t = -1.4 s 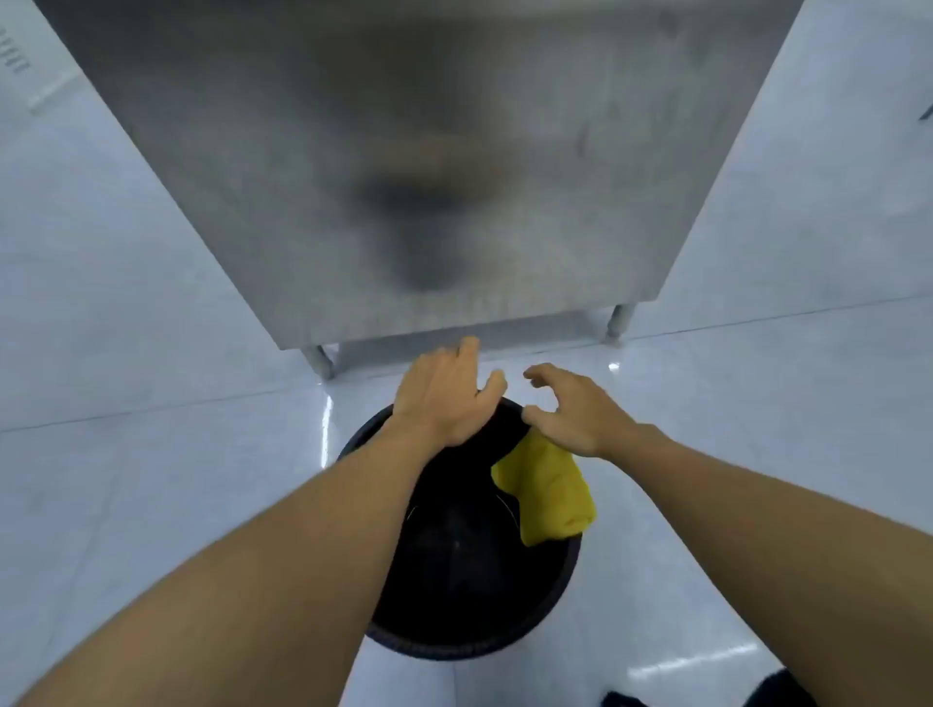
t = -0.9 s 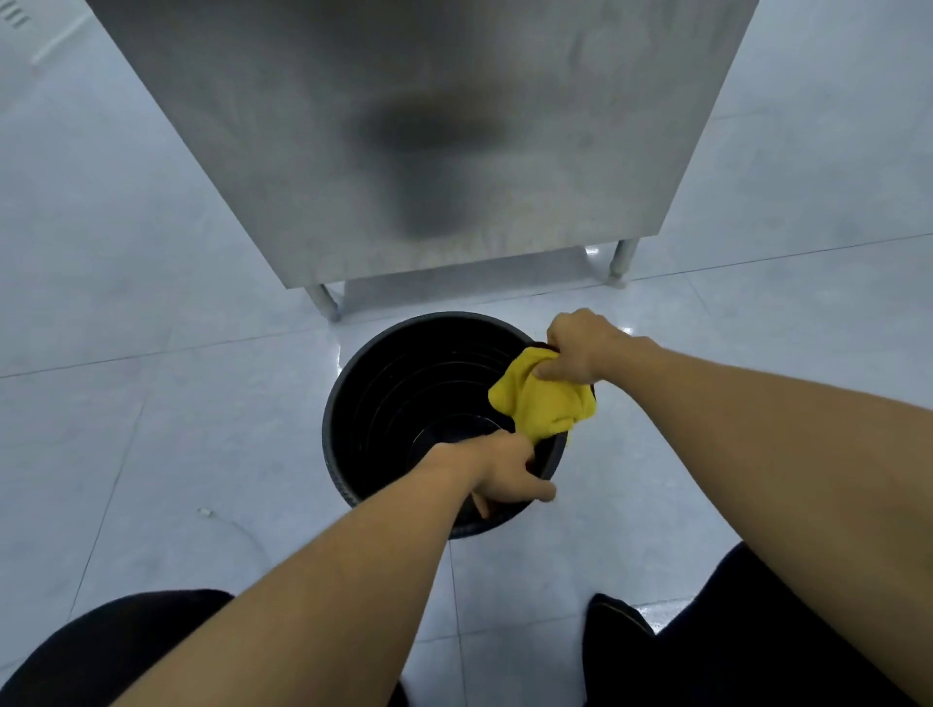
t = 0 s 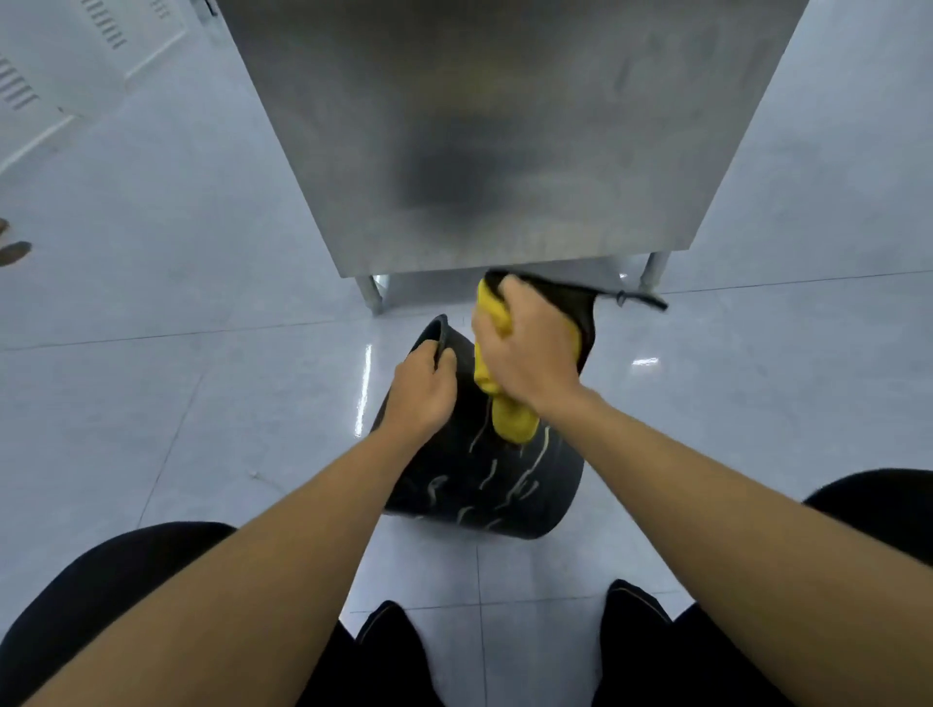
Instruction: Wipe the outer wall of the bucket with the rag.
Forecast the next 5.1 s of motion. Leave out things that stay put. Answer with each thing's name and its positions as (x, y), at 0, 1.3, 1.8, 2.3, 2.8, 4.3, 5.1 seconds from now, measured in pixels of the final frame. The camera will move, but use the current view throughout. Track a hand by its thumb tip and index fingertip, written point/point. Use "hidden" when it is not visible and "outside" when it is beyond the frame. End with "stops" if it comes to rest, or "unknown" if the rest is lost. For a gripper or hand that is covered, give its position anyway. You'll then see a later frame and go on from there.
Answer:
black plastic bucket: (478, 445) (477, 437) (475, 432) (482, 426) (486, 422) (479, 414) (484, 412)
yellow and dark green rag: (528, 350) (465, 378) (559, 437) (502, 427) (504, 396) (521, 416) (542, 424)
left hand: (444, 350)/(447, 375) (437, 339)/(450, 329) (432, 345)/(436, 346) (436, 333)/(442, 338) (444, 330)/(456, 344) (439, 335)/(435, 317) (452, 342)/(445, 311)
right hand: (480, 308)/(498, 322) (454, 371)/(430, 358) (556, 403)/(541, 418) (514, 414)/(519, 412) (470, 382)/(470, 358) (524, 377)/(527, 357) (548, 382)/(541, 392)

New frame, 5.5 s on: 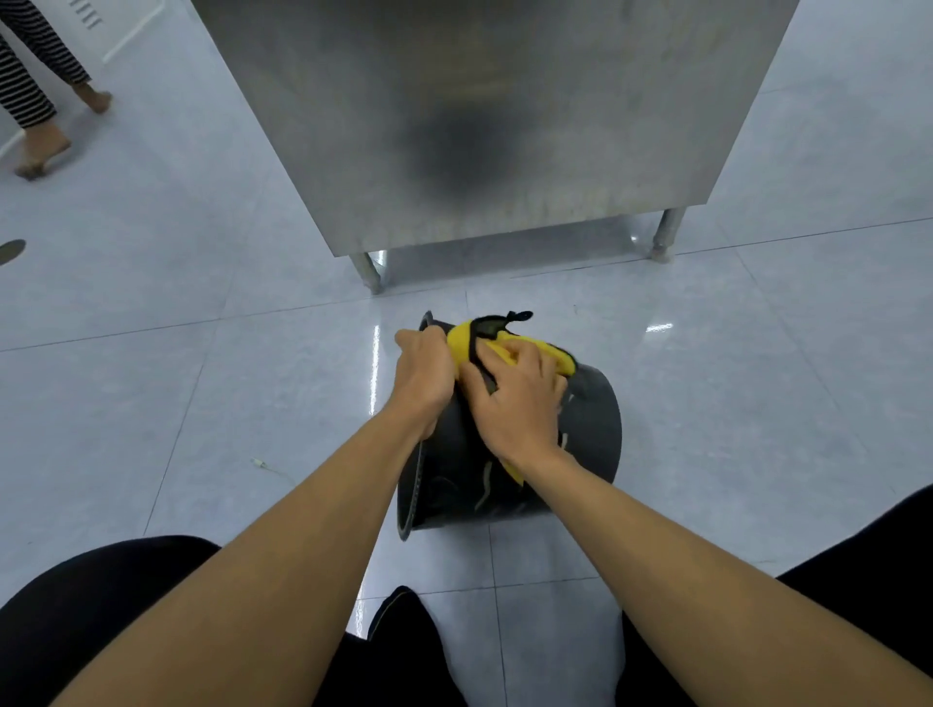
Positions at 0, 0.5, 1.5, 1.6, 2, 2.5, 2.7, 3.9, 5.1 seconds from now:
black plastic bucket: (506, 426) (501, 417) (505, 416) (501, 414) (500, 407) (500, 399) (505, 402) (489, 402) (494, 399)
yellow and dark green rag: (510, 372) (504, 373) (526, 376) (555, 392) (554, 384) (562, 398) (511, 375) (546, 384) (574, 401)
left hand: (432, 340)/(438, 344) (432, 333)/(454, 352) (442, 341)/(456, 346) (439, 345)/(450, 343) (438, 342)/(436, 335) (446, 339)/(439, 307) (451, 339)/(445, 318) (447, 345)/(434, 311) (433, 330)/(414, 296)
right hand: (471, 361)/(472, 340) (467, 361)/(466, 351) (495, 362)/(493, 345) (537, 363)/(539, 352) (514, 359)/(513, 380) (537, 367)/(534, 383) (468, 373)/(471, 363) (512, 354)/(506, 377) (578, 377)/(578, 367)

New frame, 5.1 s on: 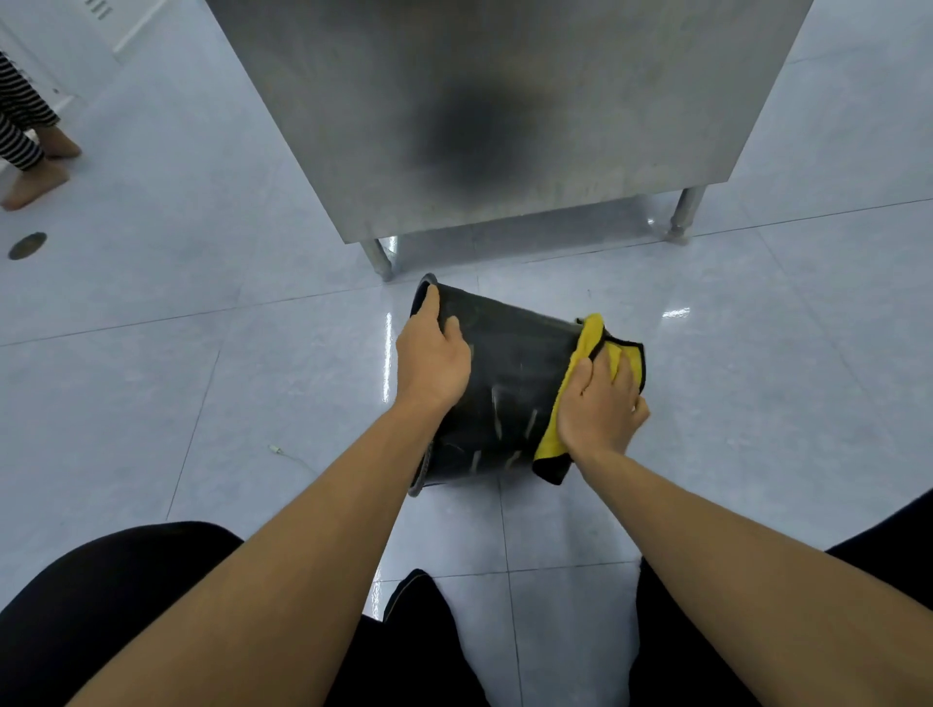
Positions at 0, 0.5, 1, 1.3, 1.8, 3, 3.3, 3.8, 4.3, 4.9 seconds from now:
yellow and dark green rag: (588, 388) (520, 361) (527, 354) (560, 376) (517, 362) (509, 362) (575, 391) (531, 371) (512, 363) (515, 352)
left hand: (443, 316)/(424, 282) (455, 329)/(429, 280) (461, 335)/(447, 297) (452, 329)/(435, 280) (449, 320)/(441, 306) (454, 325)/(443, 285) (453, 320)/(440, 318) (453, 324)/(457, 312) (458, 337)/(439, 318) (465, 339)/(447, 288)
right hand: (592, 363)/(592, 353) (497, 348)/(494, 337) (495, 344)/(490, 357) (544, 353)/(543, 357) (487, 353)/(487, 362) (487, 349)/(487, 317) (585, 353)/(583, 350) (509, 345)/(509, 331) (477, 358)/(475, 330) (478, 357)/(474, 326)

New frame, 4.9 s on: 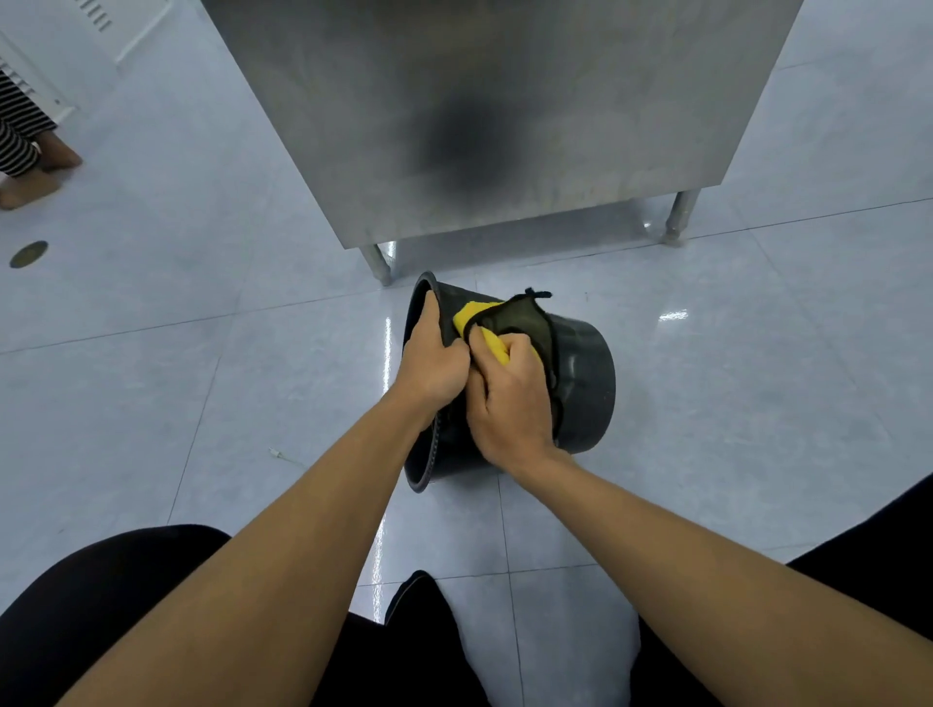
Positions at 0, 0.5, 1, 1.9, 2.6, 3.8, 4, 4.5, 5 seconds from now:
black plastic bucket: (504, 383) (487, 377) (486, 390) (480, 386) (501, 395) (499, 394) (500, 390) (487, 394) (489, 396)
yellow and dark green rag: (513, 353) (565, 392) (562, 403) (538, 371) (546, 376) (572, 391) (567, 382) (565, 387) (532, 377)
left hand: (464, 341)/(446, 291) (460, 311)/(465, 320) (441, 311)/(424, 304) (436, 318)/(419, 308) (452, 341)/(433, 309) (461, 335)/(437, 328) (450, 339)/(424, 313) (450, 334)/(424, 319) (436, 328)/(416, 307)
right hand: (477, 358)/(473, 328) (541, 362)/(537, 382) (560, 366)/(558, 379) (498, 351)/(499, 375) (505, 361)/(511, 382) (578, 354)/(575, 357) (535, 357)/(536, 379) (564, 365)/(564, 371) (510, 354)/(507, 346)

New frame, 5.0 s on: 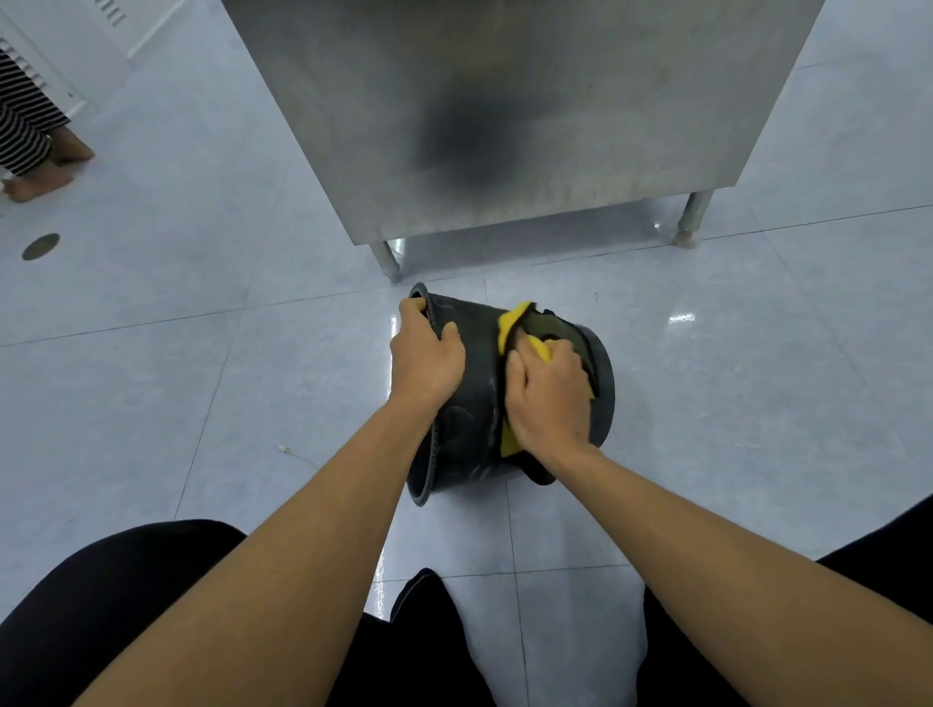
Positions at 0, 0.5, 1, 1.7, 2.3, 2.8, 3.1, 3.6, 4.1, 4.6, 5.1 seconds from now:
black plastic bucket: (499, 394) (498, 408) (495, 409) (494, 400) (506, 412) (503, 414) (513, 403) (505, 386) (484, 396) (490, 402) (502, 402)
yellow and dark green rag: (542, 376) (521, 371) (569, 378) (556, 383) (572, 405) (553, 387) (521, 365) (560, 377) (491, 355) (567, 398) (539, 386)
left hand: (447, 324)/(427, 303) (456, 322)/(428, 287) (447, 328)/(422, 288) (452, 317)/(431, 290) (446, 319)/(432, 296) (455, 342)/(427, 330) (467, 345)/(448, 321) (475, 341)/(445, 311) (447, 314)/(465, 336) (441, 317)/(439, 325) (445, 324)/(457, 335)
right hand: (521, 352)/(517, 344) (484, 357)/(486, 376) (544, 357)/(543, 381) (531, 361)/(528, 336) (570, 362)/(578, 345) (530, 370)/(532, 344) (508, 375)/(513, 333) (556, 364)/(559, 336) (458, 375)/(461, 329) (560, 377)/(566, 353) (511, 366)/(527, 334)

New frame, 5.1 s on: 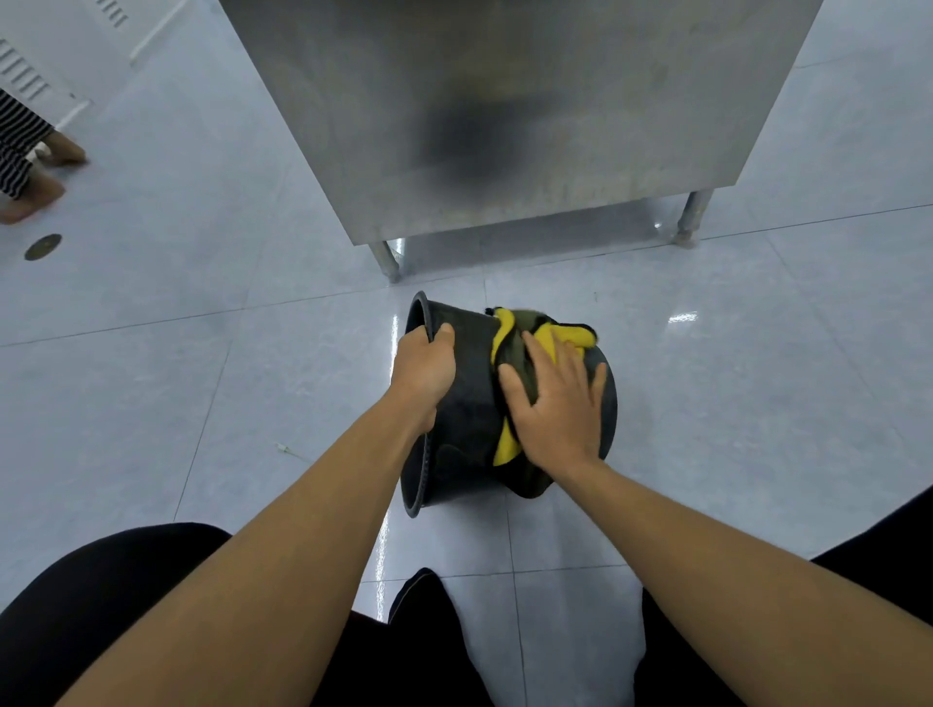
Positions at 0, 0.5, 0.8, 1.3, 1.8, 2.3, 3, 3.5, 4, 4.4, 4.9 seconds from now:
black plastic bucket: (500, 402) (500, 409) (508, 405) (520, 393) (515, 412) (526, 407) (516, 399) (510, 412) (510, 420) (506, 421) (430, 350)
yellow and dark green rag: (536, 386) (580, 395) (504, 370) (552, 364) (584, 394) (535, 374) (534, 369) (541, 369) (580, 400) (542, 389) (531, 391)
left hand: (443, 325)/(454, 336) (437, 327)/(437, 331) (451, 327)/(454, 339) (467, 344)/(467, 334) (463, 337)/(474, 347) (474, 355)/(485, 353) (487, 339)/(504, 334) (480, 337)/(501, 339) (476, 335)/(490, 344) (482, 353)/(487, 352) (506, 368)/(502, 382)
right hand: (508, 366)/(525, 335) (565, 377)/(568, 378) (475, 382)/(467, 345) (521, 355)/(517, 327) (577, 359)/(578, 338) (522, 350)/(515, 323) (525, 344)/(517, 316) (511, 341)/(501, 317) (561, 353)/(551, 344) (525, 352)/(516, 335) (553, 351)/(533, 350)

